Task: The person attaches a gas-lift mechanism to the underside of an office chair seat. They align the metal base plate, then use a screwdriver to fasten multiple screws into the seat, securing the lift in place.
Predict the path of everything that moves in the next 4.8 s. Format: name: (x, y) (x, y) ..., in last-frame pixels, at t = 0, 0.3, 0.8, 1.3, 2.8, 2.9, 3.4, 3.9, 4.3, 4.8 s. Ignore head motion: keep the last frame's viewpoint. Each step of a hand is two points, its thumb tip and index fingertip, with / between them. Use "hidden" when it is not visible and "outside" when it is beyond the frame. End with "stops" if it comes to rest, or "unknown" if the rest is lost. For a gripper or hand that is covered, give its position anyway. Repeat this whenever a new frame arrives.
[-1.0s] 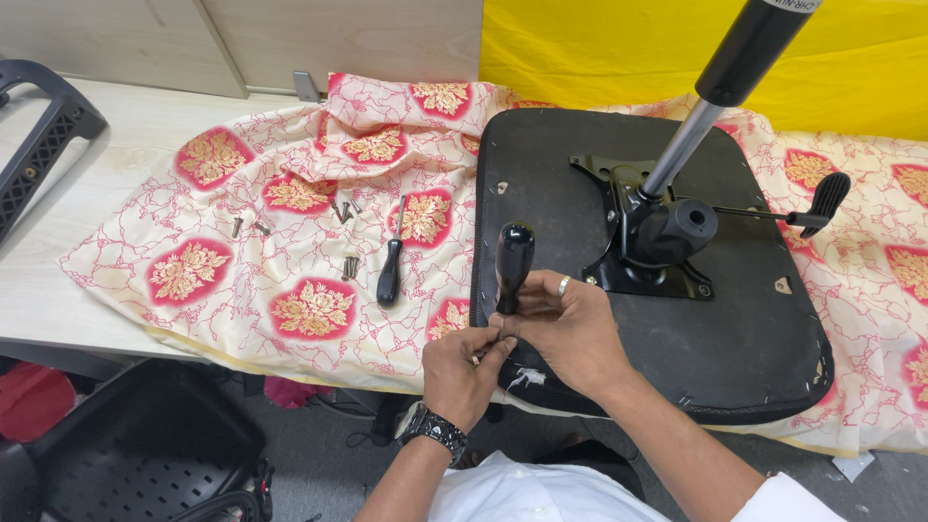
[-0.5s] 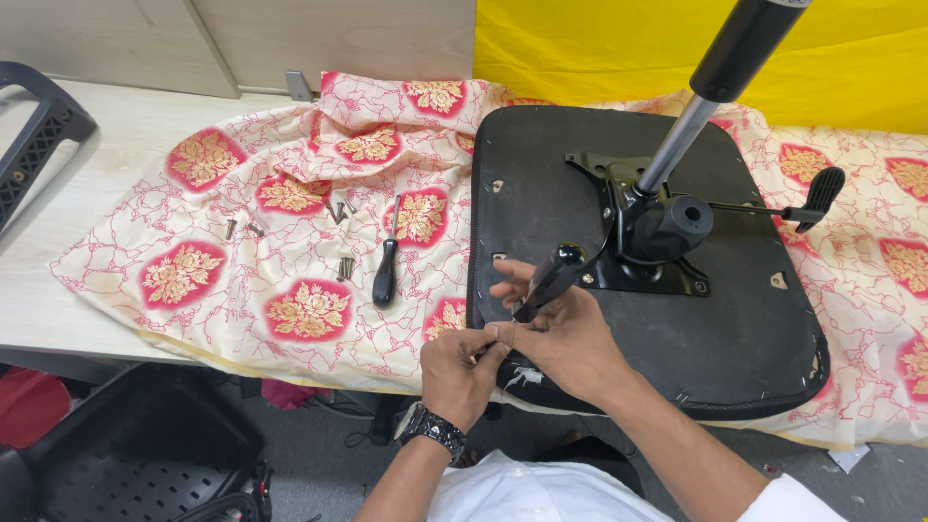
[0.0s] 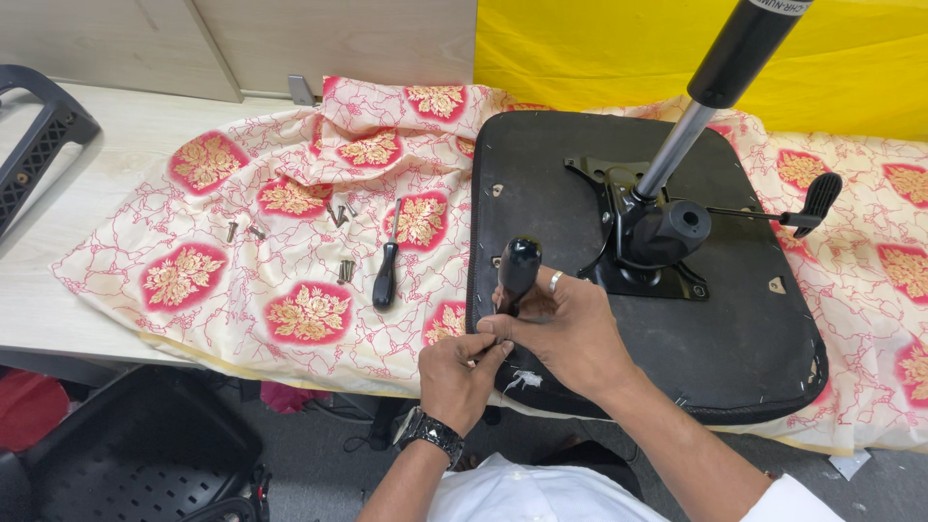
large black-handled screwdriver: (513, 287) (509, 277) (508, 280) (518, 287) (514, 282) (523, 286) (517, 283) (518, 282) (506, 274) (499, 276)
right hand: (491, 322)/(499, 296) (491, 315)/(492, 285) (491, 319)/(494, 291) (488, 321)/(491, 286) (486, 318)/(498, 266) (489, 320)/(499, 255) (491, 313)/(494, 260) (491, 312)/(495, 269) (487, 312)/(498, 293) (486, 313)/(499, 283)

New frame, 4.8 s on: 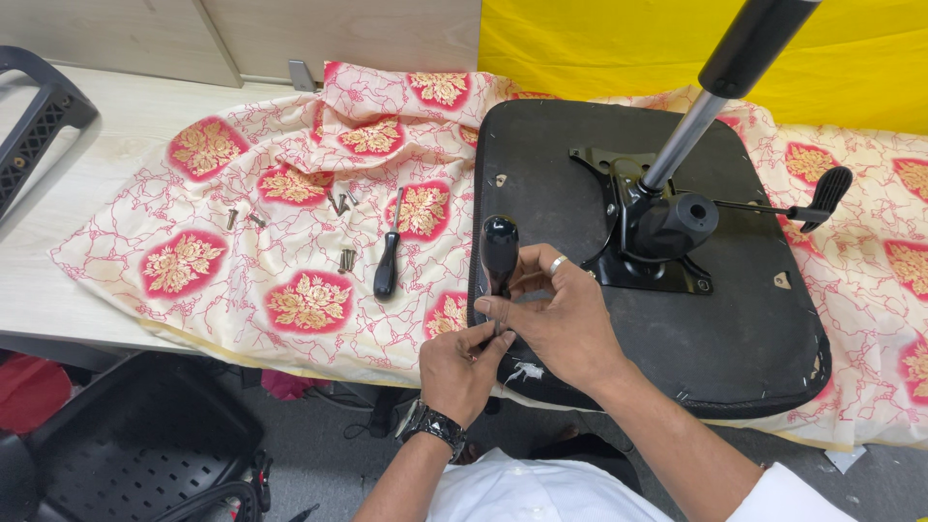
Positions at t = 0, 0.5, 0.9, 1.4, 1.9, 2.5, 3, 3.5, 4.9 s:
right hand: (487, 306)/(501, 276) (489, 306)/(498, 265) (486, 309)/(497, 290) (485, 305)/(487, 270) (482, 307)/(490, 279) (480, 305)/(490, 286) (479, 309)/(483, 279) (482, 302)/(487, 271) (489, 306)/(478, 270)

